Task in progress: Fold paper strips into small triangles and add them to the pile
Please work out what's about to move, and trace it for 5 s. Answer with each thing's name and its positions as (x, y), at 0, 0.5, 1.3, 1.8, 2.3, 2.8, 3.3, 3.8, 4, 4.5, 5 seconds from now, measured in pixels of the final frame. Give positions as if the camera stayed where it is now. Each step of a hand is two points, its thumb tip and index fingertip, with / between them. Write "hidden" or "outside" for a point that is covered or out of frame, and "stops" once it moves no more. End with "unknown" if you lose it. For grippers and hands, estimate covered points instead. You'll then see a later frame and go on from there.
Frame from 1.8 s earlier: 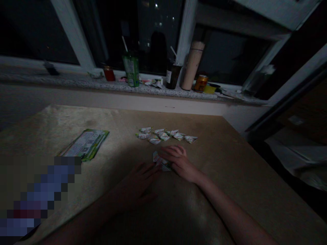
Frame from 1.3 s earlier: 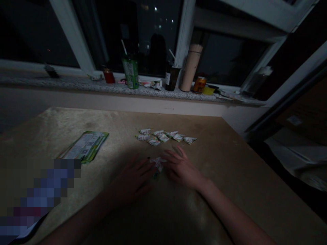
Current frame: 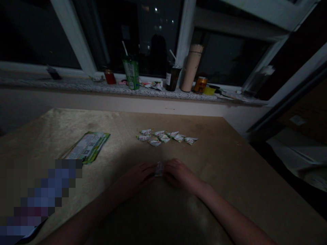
left hand: (154, 178)/(160, 172) (151, 176)/(155, 174) (153, 171)/(158, 163) (157, 178)/(162, 166) (164, 209)/(162, 174) (164, 210)/(164, 172) (165, 207)/(167, 172) (165, 207)/(167, 172) (166, 207)/(167, 172) (167, 208)/(167, 172) (167, 207)/(165, 170)
right hand: (164, 175)/(161, 175) (165, 179)/(165, 178) (161, 169)/(163, 169) (161, 167)/(162, 168) (161, 167)/(162, 167) (167, 171)/(174, 170) (172, 171)/(177, 169) (171, 169)/(179, 173) (171, 170)/(176, 170) (170, 170)/(172, 173) (166, 169)/(169, 173)

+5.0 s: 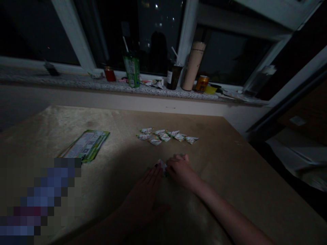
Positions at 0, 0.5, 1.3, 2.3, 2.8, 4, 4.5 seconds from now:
left hand: (167, 207)/(166, 169) (165, 202)/(165, 170) (154, 208)/(150, 174) (154, 173)/(152, 167) (151, 172)/(154, 160) (148, 170)/(155, 168) (146, 175)/(156, 172)
right hand: (167, 168)/(169, 173) (161, 174)/(159, 169) (162, 175)/(163, 172) (168, 170)/(167, 165) (168, 170)/(166, 165) (168, 169)/(170, 170) (169, 177)/(169, 174)

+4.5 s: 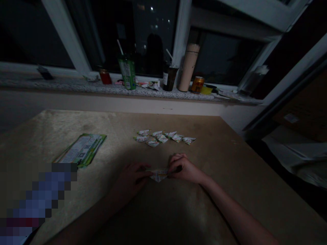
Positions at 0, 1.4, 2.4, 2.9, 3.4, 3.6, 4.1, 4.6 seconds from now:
left hand: (144, 178)/(154, 174) (166, 214)/(171, 181) stops

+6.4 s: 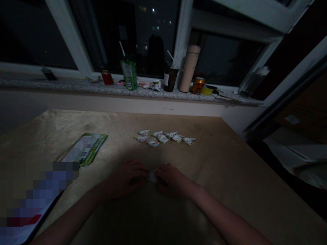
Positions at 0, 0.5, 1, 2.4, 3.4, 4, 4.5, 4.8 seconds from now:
left hand: (144, 182)/(150, 180) (146, 181)/(151, 182) (144, 181)/(149, 184) (147, 176)/(150, 173) (148, 175)/(154, 160) stops
right hand: (158, 185)/(156, 181) (155, 182)/(156, 178) (153, 187)/(153, 181) (151, 177)/(150, 174) (154, 189)/(150, 182) (155, 189)/(151, 184) (156, 189)/(150, 184) (158, 187)/(150, 181)

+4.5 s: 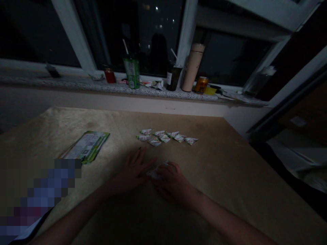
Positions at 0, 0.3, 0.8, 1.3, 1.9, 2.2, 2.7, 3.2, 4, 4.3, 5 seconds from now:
white and green printed paper piece: (156, 171) (155, 174) (159, 172) (158, 171) (157, 173) (157, 174) (156, 177) (156, 177) (155, 179) (156, 179) (157, 176)
left hand: (150, 175)/(156, 159) (149, 175)/(156, 161) (147, 171)/(155, 161) (148, 172)/(149, 164) (152, 176)/(152, 163) (159, 177)/(153, 165) (158, 178)/(157, 171) (145, 171)/(153, 170) (144, 175)/(155, 174) (143, 177)/(154, 177) (146, 190)/(157, 179)
right hand: (157, 189)/(151, 183) (159, 187)/(151, 180) (172, 171)/(163, 163) (169, 169)/(164, 161) (166, 173)/(162, 164) (165, 174)/(161, 167) (164, 174)/(163, 172) (164, 174)/(163, 172) (163, 175)/(163, 178) (164, 179)/(163, 179) (165, 182)/(163, 181)

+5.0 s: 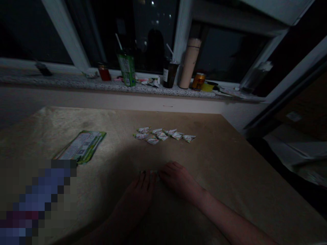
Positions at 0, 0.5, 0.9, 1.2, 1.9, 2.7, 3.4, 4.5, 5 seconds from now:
left hand: (144, 189)/(155, 177) (150, 191)/(154, 178) (151, 190)/(157, 177) (151, 192)/(157, 179) (156, 204)/(160, 179) (160, 205)/(160, 178) (160, 203)/(158, 179) (158, 203)/(159, 178) (155, 188)/(158, 176)
right hand: (163, 179)/(161, 179) (157, 184)/(152, 176) (160, 179)/(154, 173) (160, 179)/(153, 172) (164, 177)/(159, 175) (170, 178)/(165, 172) (168, 180)/(163, 171) stops

